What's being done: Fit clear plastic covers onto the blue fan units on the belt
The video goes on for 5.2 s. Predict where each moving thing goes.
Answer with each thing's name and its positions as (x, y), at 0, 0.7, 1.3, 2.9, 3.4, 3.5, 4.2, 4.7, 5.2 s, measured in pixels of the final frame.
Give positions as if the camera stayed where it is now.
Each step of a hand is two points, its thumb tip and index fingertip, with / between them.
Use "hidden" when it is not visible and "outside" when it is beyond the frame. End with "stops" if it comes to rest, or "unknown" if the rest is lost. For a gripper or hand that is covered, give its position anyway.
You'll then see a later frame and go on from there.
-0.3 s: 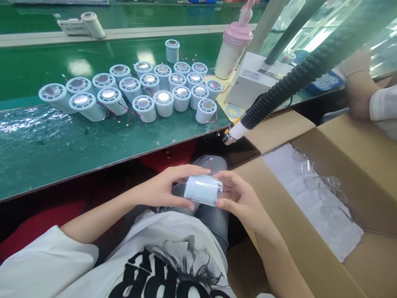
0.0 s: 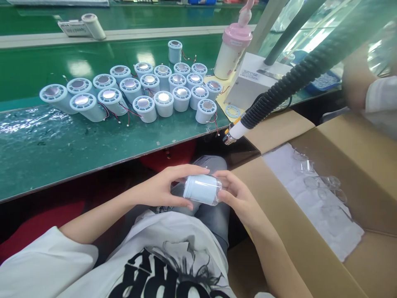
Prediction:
light blue fan unit: (200, 190) (201, 190) (200, 183) (135, 27) (153, 41) stops
clear plastic cover: (204, 190) (205, 191) (203, 184) (137, 30) (154, 44) stops
light blue fan unit: (164, 103) (164, 103) (164, 103) (164, 103) (162, 107) (167, 139) (185, 182) (179, 179) (191, 176)
clear plastic cover: hidden hidden hidden hidden hidden (244, 192) (207, 166) (209, 167) (197, 178)
left hand: (192, 211)/(209, 172) (189, 211)/(209, 173) (194, 204)/(206, 170) (160, 63)/(143, 61) (168, 111)/(159, 106) (168, 126)/(170, 127) (192, 178)/(197, 174) (188, 169)/(192, 173) (193, 192)/(199, 166)
right hand: (215, 189)/(212, 179) (215, 172)/(205, 188) (224, 184)/(208, 176) unknown

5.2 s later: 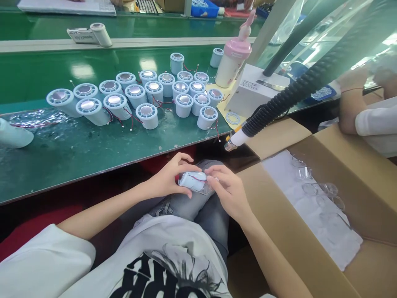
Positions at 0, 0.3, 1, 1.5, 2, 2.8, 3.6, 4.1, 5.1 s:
light blue fan unit: (193, 181) (196, 182) (198, 188) (197, 191) (197, 189) (217, 164) (218, 182) (228, 157) (218, 177)
clear plastic cover: (200, 183) (199, 183) (202, 189) (201, 192) (201, 190) (225, 165) (227, 182) (232, 159) (224, 177)
left hand: (195, 198)/(201, 171) (195, 197)/(203, 170) (192, 206)/(208, 171) (188, 210)/(205, 174) (189, 207)/(205, 169) (204, 178)/(215, 152) (202, 200)/(213, 167) (223, 156)/(223, 147) (192, 168)/(202, 156)
right hand: (209, 177)/(207, 189) (211, 181)/(206, 182) (209, 203)/(209, 180) (211, 193)/(208, 180) (214, 180)/(207, 184) (227, 160)/(218, 167) (216, 208)/(227, 178) (222, 172)/(231, 159) (221, 183)/(216, 170)

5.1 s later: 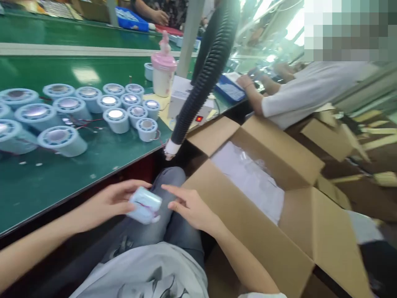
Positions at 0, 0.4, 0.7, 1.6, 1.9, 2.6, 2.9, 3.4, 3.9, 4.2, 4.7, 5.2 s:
light blue fan unit: (145, 205) (86, 102) (70, 75) (59, 87) stops
clear plastic cover: (146, 206) (88, 104) (73, 76) (61, 89) stops
light blue fan unit: (63, 142) (63, 142) (63, 142) (127, 223) (137, 204) (150, 210) (149, 212) (150, 218) stops
clear plastic cover: hidden hidden hidden (155, 191) (151, 202) (158, 208) (157, 210) (158, 216) stops

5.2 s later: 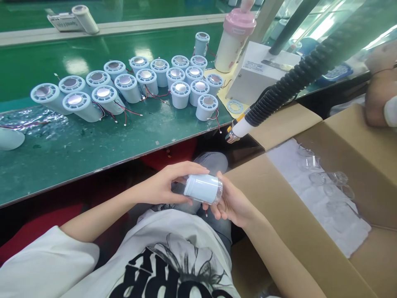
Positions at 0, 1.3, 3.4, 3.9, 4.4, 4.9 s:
light blue fan unit: (202, 189) (201, 194) (173, 37) stops
clear plastic cover: (205, 190) (205, 195) (174, 40) stops
light blue fan unit: (128, 87) (128, 87) (143, 128) (180, 192) (189, 173) (201, 179)
clear plastic cover: hidden hidden (273, 176) (206, 170) (203, 176) (205, 180)
left hand: (192, 206)/(209, 173) (194, 215)/(207, 173) (158, 137)/(138, 123) (192, 172)/(191, 181) (197, 179)/(198, 166) (199, 195)/(209, 165)
right hand: (213, 168)/(206, 202) (210, 211)/(211, 189) (283, 175)/(258, 167) (202, 181)/(192, 163) (201, 182)/(200, 184) (216, 176)/(214, 181)

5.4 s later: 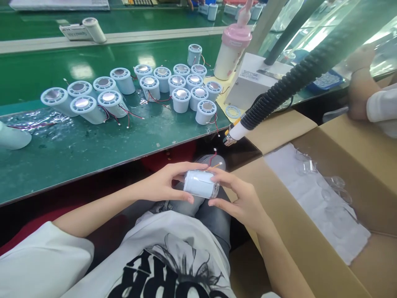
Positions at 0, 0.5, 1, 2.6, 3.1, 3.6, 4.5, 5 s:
light blue fan unit: (199, 184) (203, 178) (219, 150) hidden hidden (192, 171) (191, 178) (199, 180)
clear plastic cover: (203, 185) (208, 180) (223, 154) hidden hidden hidden hidden hidden
clear plastic cover: hidden hidden hidden hidden hidden (242, 192) (200, 179) (203, 181)
left hand: (194, 202)/(209, 166) (197, 193)/(208, 158) (225, 148)/(225, 139) unknown
right hand: (209, 200)/(211, 180) (213, 192)/(215, 171) (226, 161)/(227, 153) outside (332, 185)/(335, 188) (251, 200)/(234, 186) (207, 175)/(207, 185) (208, 196)/(205, 180)

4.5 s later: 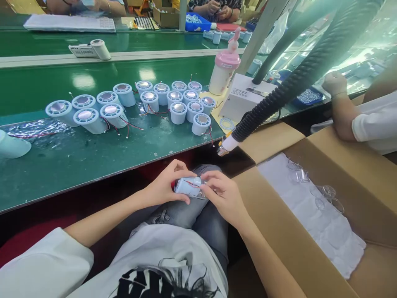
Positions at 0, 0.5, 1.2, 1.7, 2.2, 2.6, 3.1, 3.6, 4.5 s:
light blue fan unit: (188, 187) (195, 189) (196, 199) (195, 199) (195, 201) (196, 201) (195, 198) (198, 199) hidden
clear plastic cover: (196, 189) (199, 190) (200, 200) (199, 200) (199, 202) (199, 202) (198, 199) (200, 200) hidden
left hand: (192, 205)/(197, 177) (193, 201)/(201, 175) (189, 219)/(205, 181) (186, 220)/(202, 182) (185, 221)/(202, 184) (184, 224)/(202, 185) (188, 216)/(201, 183) (186, 221)/(204, 181) unknown
right hand: (203, 184)/(203, 194) (204, 205)/(201, 190) (206, 217)/(209, 191) (207, 204)/(206, 188) (210, 189)/(206, 195) (209, 182)/(197, 203) (213, 182)/(192, 207) (208, 211)/(204, 185) (295, 149)/(298, 147)

